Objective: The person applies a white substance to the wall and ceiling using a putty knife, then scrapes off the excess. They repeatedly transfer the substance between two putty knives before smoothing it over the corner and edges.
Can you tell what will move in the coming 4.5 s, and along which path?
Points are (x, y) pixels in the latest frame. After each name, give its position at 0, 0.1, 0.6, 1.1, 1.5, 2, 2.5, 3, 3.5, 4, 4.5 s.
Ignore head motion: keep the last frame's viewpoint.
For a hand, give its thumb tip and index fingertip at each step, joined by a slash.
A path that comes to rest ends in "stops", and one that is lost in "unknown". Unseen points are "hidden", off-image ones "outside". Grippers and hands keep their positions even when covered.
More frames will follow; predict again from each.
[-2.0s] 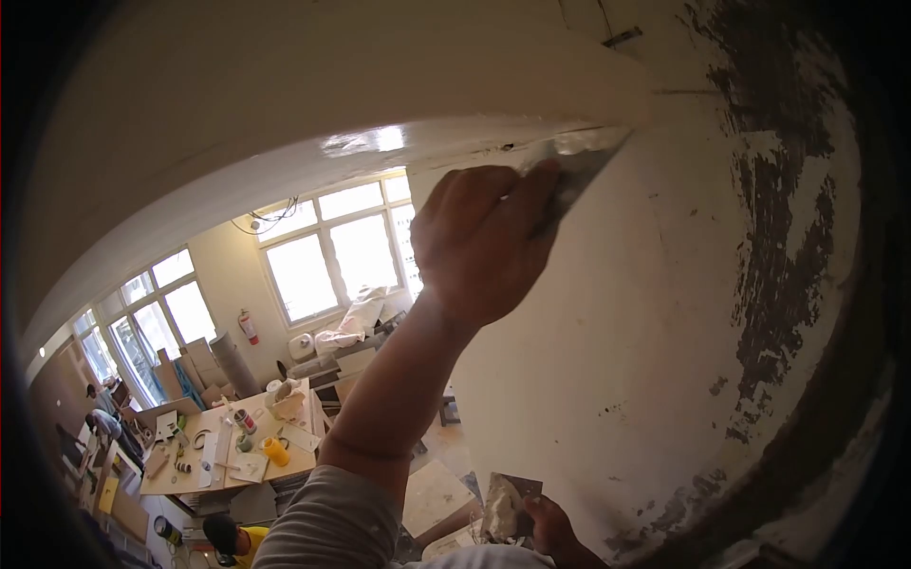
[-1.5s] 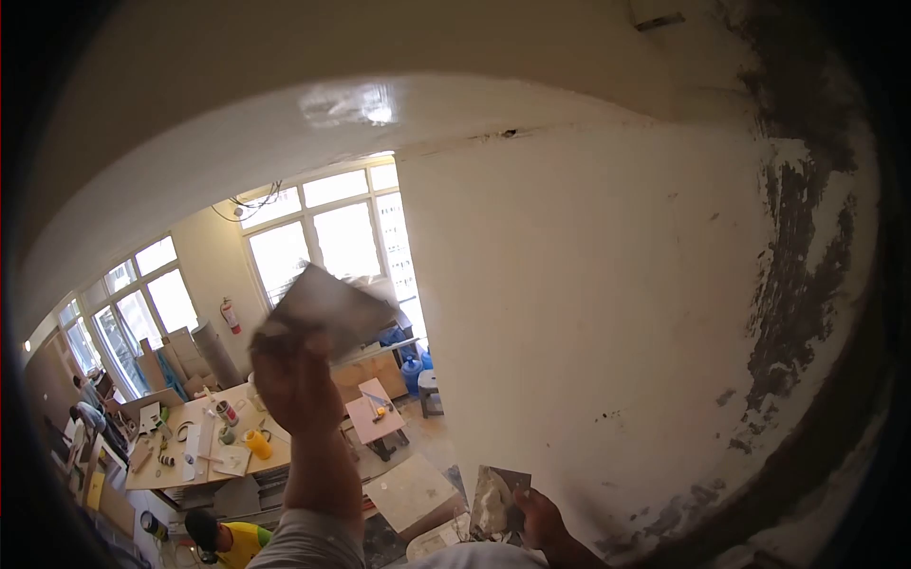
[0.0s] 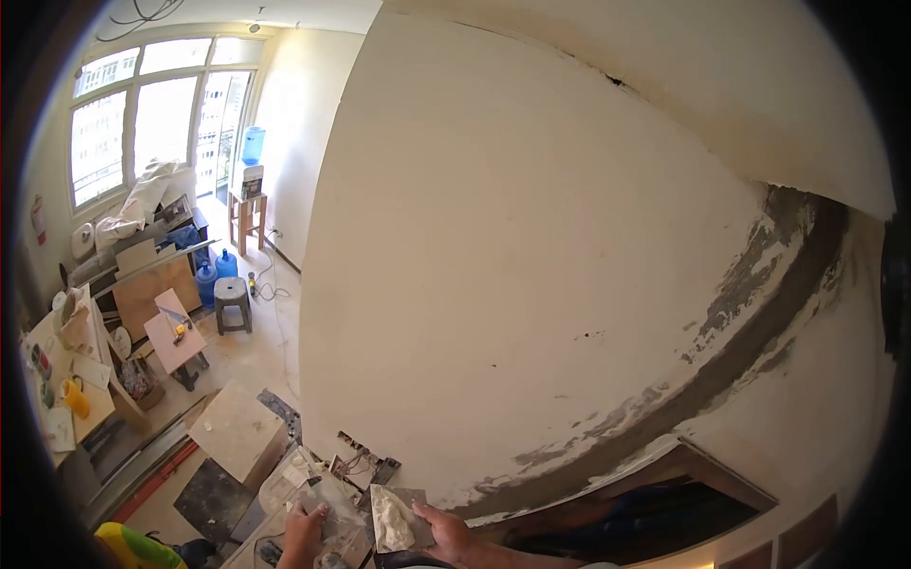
metal putty knife blade: (335, 512) (336, 513) (325, 500) (312, 509) (307, 525) (316, 510) (241, 247) (387, 14) outside (389, 15) (368, 2)
metal putty knife blade heaped with white putty: (399, 518) (401, 515) (397, 506) (382, 506) (388, 492) (364, 483) (389, 461) (418, 446) (423, 444) (428, 448) (435, 441)
left hand: (321, 507)/(321, 503) (322, 505)/(322, 497) (313, 500)/(316, 494) (304, 513)/(307, 508) (296, 527)/(294, 518) (308, 514)/(306, 511) (231, 259)/(231, 253) (369, 17)/(372, 14) outside (382, 10)/(382, 7) outside
right hand: (417, 503)/(396, 505) (416, 500)/(395, 502) (414, 493)/(397, 497) (393, 517)/(386, 490) (396, 505)/(396, 471) (371, 470)/(360, 466) (399, 476)/(389, 451) (423, 446)/(418, 443) (433, 434)/(423, 442) (434, 440)/(432, 442) (444, 430)/(439, 436)

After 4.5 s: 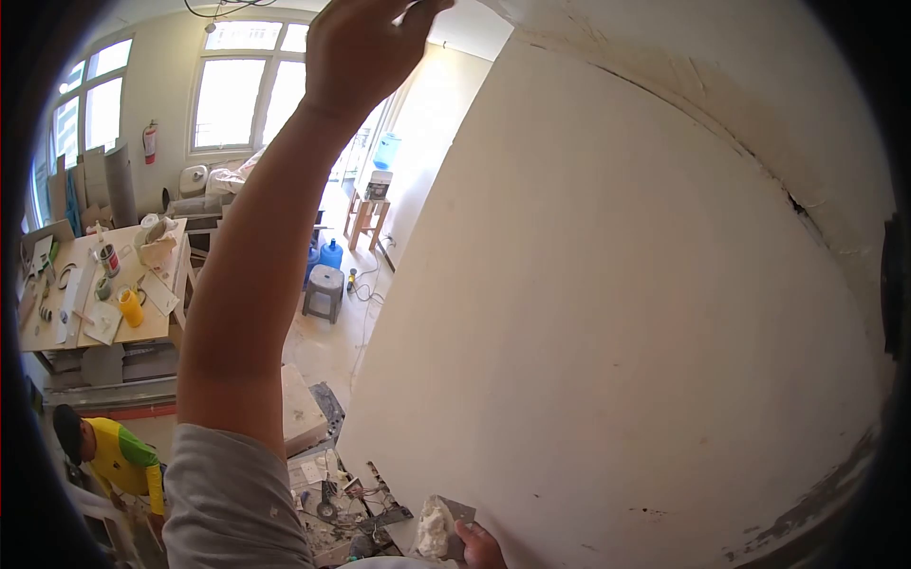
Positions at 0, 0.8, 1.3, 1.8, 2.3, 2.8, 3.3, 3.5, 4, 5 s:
metal putty knife blade: (477, 7) (376, 43) (349, 533) (282, 534) (302, 521) (542, 72) (613, 53) (618, 46) (576, 25) (567, 63)
metal putty knife blade heaped with white putty: (447, 528) (447, 534) (385, 539) (373, 544) (370, 554) (410, 539) (415, 519) (410, 516) (438, 527) (436, 525)
left hand: outside (341, 70)/(330, 58) (341, 511)/(352, 519) (277, 537)/(279, 527) (301, 525)/(293, 511) (502, 77)/(509, 58) (596, 61)/(592, 48) (599, 51)/(589, 38) (544, 35)/(545, 30) (538, 60)/(538, 53)
right hand: (460, 524)/(454, 523) (461, 530)/(449, 529) (405, 531)/(383, 529) (392, 539)/(377, 532) (380, 559)/(381, 549) (406, 561)/(412, 526) (428, 520)/(420, 510) (424, 516)/(412, 508) (450, 528)/(437, 519) (453, 523)/(435, 518)

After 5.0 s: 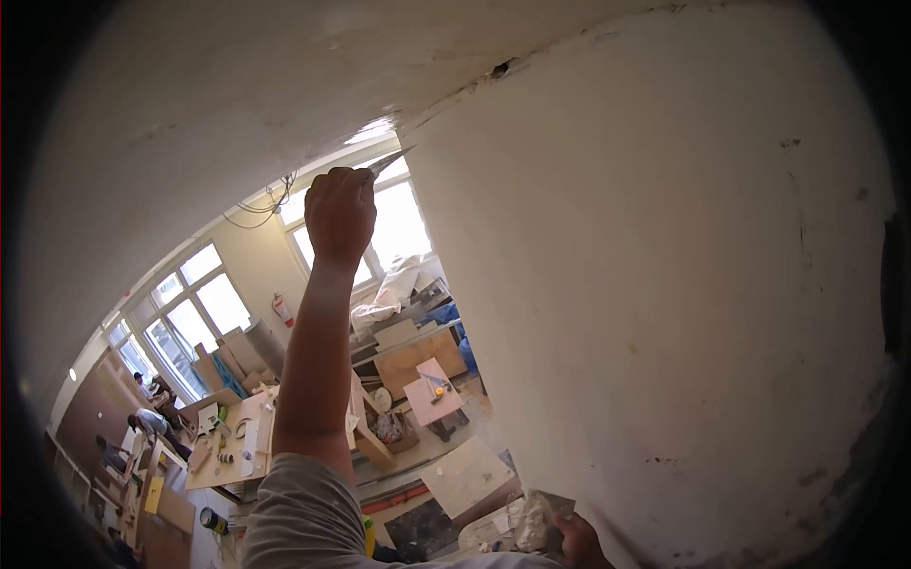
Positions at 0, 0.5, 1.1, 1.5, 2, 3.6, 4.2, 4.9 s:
metal putty knife blade: (384, 162) (381, 189) (379, 164) (389, 146) (413, 135) (482, 517) (435, 558) (420, 543)
metal putty knife blade heaped with white putty: (547, 522) (548, 522) (533, 532) (532, 530) (527, 526) (502, 534) (493, 554) outside
left hand: (369, 179)/(365, 177) (368, 204)/(365, 203) (363, 183)/(362, 182) (373, 164)/(369, 166) (384, 161)/(382, 160) (468, 498)/(483, 503) (426, 542)/(435, 537) (405, 542)/(418, 538)
right hand: (560, 517)/(550, 517) (559, 518)/(548, 516) (542, 541)/(538, 531) (539, 537)/(535, 529) (536, 527)/(531, 522) (514, 536)/(506, 523) (508, 559)/(496, 552) outside/(493, 561)

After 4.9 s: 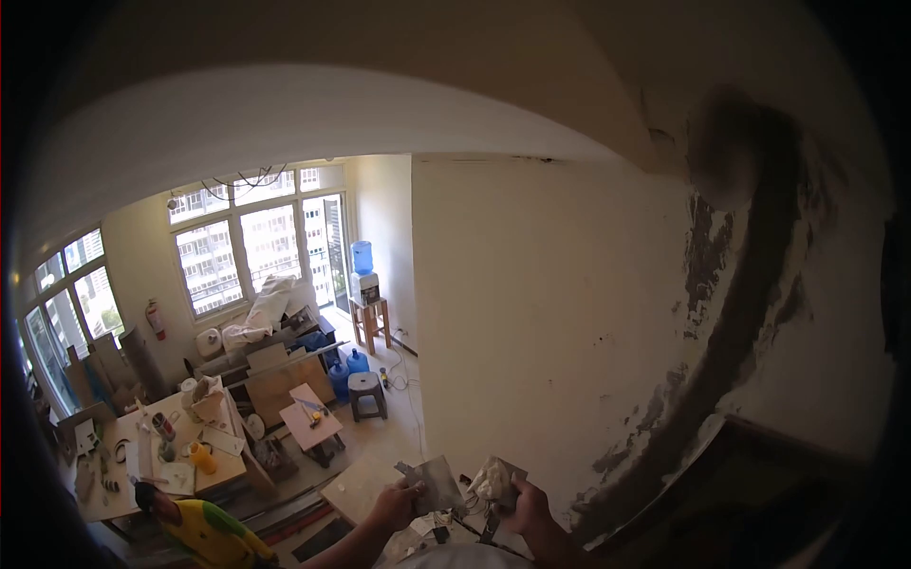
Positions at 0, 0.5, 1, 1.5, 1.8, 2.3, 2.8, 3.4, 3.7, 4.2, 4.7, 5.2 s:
metal putty knife blade: (436, 485) (436, 467) (471, 456) (474, 374) (517, 236) (541, 183) (549, 180) (528, 261) (517, 423) (475, 418) (490, 439) (477, 261)
metal putty knife blade heaped with white putty: (498, 486) (500, 477) (503, 472) (530, 473) (519, 485) (537, 476) (537, 480) (537, 466) (531, 436) (519, 438) (509, 455) (511, 457)
left hand: (424, 486)/(429, 484) (421, 473)/(428, 466) (460, 465)/(471, 462) (457, 378)/(462, 377) (507, 254)/(515, 234) (537, 209)/(551, 185) (538, 203)/(556, 180) (510, 282)/(520, 265) (505, 430)/(514, 413) (457, 428)/(471, 423) (472, 443)/(484, 438) (467, 279)/(468, 266)
right hand: (516, 475)/(503, 475) (512, 473)/(501, 472) (517, 464)/(506, 468) (541, 468)/(535, 468) (527, 499)/(522, 488) (545, 472)/(548, 479) (546, 476)/(545, 482) (538, 483)/(539, 469) (542, 443)/(535, 437) (533, 432)/(523, 434) (522, 448)/(517, 450) (516, 471)/(516, 459)

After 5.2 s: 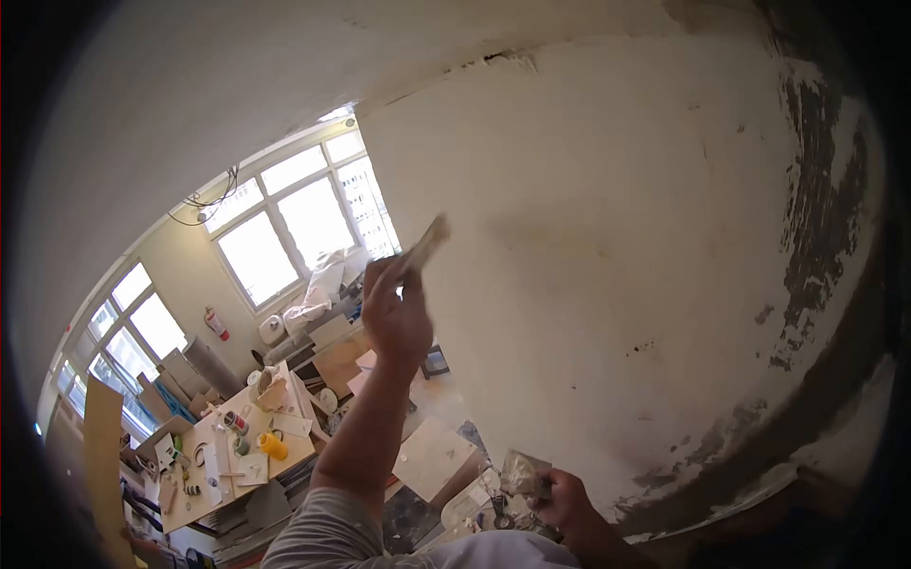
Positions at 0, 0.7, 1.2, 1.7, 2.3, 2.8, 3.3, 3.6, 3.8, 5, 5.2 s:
metal putty knife blade: (423, 248) (481, 89) (490, 98) (434, 111) (527, 81) (654, 202) (425, 480) (351, 496) (344, 542) outside outside
metal putty knife blade heaped with white putty: (527, 475) (546, 481) (532, 482) (534, 489) (552, 490) (548, 490) (472, 453) (392, 459) (342, 473) outside outside
left hand: (412, 278)/(410, 258) (482, 140)/(495, 92) (488, 154)/(509, 107) (446, 142)/(431, 119) (551, 110)/(518, 85) (624, 274)/(616, 212) (417, 495)/(417, 475) (369, 525)/(354, 504) (363, 552)/(348, 538) outside outside
right hand: (529, 495)/(534, 476) (549, 501)/(553, 482) (544, 474)/(551, 486) (546, 480)/(553, 493) (562, 486)/(562, 493) (551, 509)/(554, 496) (493, 449)/(476, 448) (398, 448)/(388, 453) (348, 464)/(344, 470) outside outside

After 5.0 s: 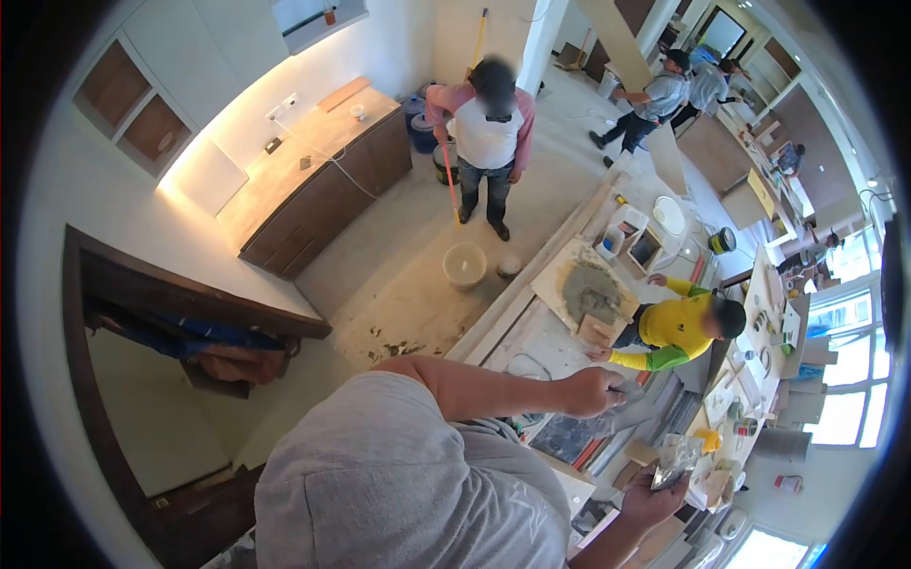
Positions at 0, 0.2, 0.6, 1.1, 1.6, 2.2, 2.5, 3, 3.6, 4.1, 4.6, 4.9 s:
metal putty knife blade: (623, 397) (625, 407) (635, 407) (659, 417) (682, 435) (742, 428) (673, 426) (615, 334) (614, 342) (565, 294) (511, 281) (503, 280)
metal putty knife blade heaped with white putty: (676, 461) (687, 458) (696, 460) (717, 459) (718, 468) (669, 463) (647, 441) (607, 337) (607, 345) (559, 299) (508, 281) (501, 280)
left hand: (623, 399)/(617, 396) (634, 401)/(625, 400) (636, 415)/(641, 407) (626, 426)/(661, 425) (645, 454)/(672, 460) (712, 426)/(738, 420) (675, 419)/(681, 413) (626, 308)/(634, 309) (626, 313)/(636, 311) (572, 264)/(579, 260) (506, 259)/(514, 254) (496, 264)/(505, 259)
right hand: (688, 472)/(684, 453) (694, 472)/(692, 453) (705, 482)/(706, 461) (724, 480)/(726, 458) (720, 491)/(724, 473) (690, 476)/(683, 457) (645, 461)/(630, 447) (601, 497)/(589, 495) (510, 513)/(505, 518) (528, 477)/(528, 476) (533, 380)/(543, 380) (508, 359)/(518, 357)

